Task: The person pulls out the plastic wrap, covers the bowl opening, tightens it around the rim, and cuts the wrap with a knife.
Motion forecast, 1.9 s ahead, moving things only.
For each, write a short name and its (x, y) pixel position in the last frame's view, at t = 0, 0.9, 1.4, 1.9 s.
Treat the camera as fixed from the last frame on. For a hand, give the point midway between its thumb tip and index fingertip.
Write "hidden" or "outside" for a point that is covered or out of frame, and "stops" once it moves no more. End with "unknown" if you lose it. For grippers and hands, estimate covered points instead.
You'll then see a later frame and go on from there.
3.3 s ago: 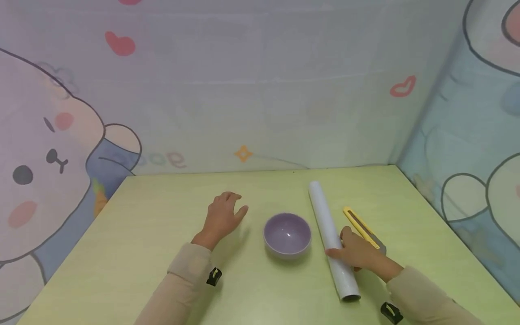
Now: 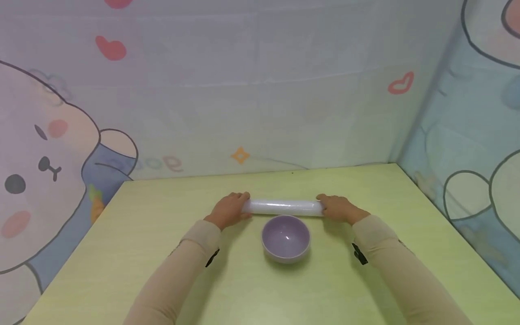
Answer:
left hand: (249, 205) (248, 205) (259, 200) (270, 204)
right hand: (314, 201) (299, 200) (297, 197) (299, 195)

